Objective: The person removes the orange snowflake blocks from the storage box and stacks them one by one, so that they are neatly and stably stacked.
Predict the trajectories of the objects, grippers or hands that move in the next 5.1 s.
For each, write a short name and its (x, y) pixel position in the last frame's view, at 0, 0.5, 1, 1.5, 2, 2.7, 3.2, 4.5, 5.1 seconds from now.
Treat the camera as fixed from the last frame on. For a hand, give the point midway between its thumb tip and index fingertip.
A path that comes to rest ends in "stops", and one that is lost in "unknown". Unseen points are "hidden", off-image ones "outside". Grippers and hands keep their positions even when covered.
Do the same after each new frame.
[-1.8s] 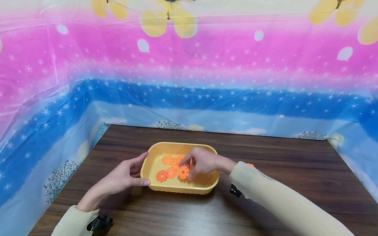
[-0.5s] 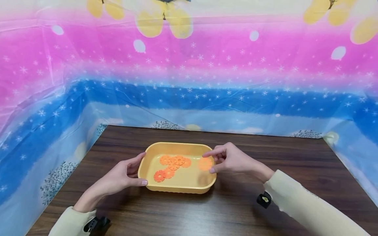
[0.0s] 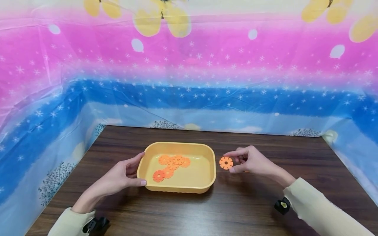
orange snowflake block: (226, 163) (243, 165) (247, 166) stops
right hand: (221, 161) (237, 162) (242, 163) (241, 163) (241, 164) (241, 164) (242, 164) (221, 158) (194, 160)

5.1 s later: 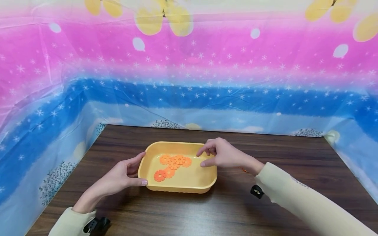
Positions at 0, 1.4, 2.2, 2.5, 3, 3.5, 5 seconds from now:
orange snowflake block: (180, 159) (181, 160) (181, 164) (180, 166) (180, 169) (178, 169) (178, 164)
right hand: (195, 160) (175, 162) (178, 162) (177, 165) (177, 168) (175, 168) (176, 163)

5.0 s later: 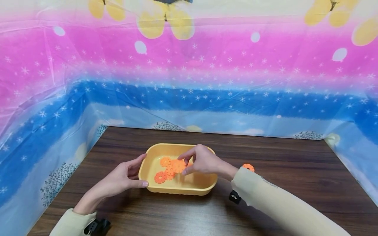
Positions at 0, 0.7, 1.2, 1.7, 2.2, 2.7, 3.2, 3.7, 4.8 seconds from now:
orange snowflake block: (179, 166) (193, 163) (206, 160) (223, 161) (241, 164) (250, 167) stops
right hand: (177, 165) (189, 162) (201, 159) (218, 160) (235, 162) (244, 164) stops

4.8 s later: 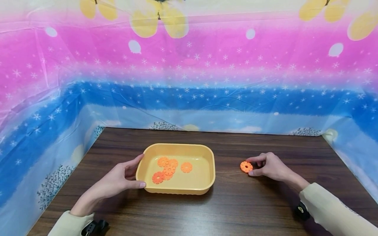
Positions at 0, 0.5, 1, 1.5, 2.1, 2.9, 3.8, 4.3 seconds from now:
right hand: (241, 164) (241, 163) (232, 161) (207, 161) (184, 163) (180, 166) (179, 168) (175, 172)

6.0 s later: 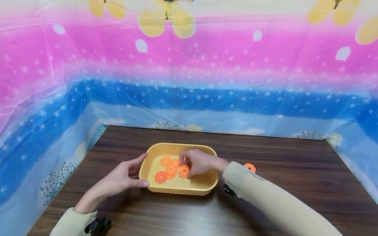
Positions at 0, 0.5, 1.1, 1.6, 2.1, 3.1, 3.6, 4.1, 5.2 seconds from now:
orange snowflake block: (184, 171) (184, 171) (184, 171) (187, 168) (198, 165) (238, 162) (252, 167) stops
right hand: (182, 169) (181, 170) (180, 169) (183, 166) (193, 163) (232, 160) (246, 164) stops

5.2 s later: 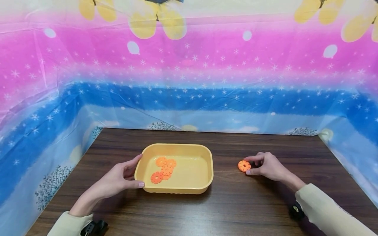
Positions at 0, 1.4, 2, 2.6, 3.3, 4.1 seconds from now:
right hand: (239, 163) (217, 158) (183, 164) (169, 168) (165, 168) (165, 168)

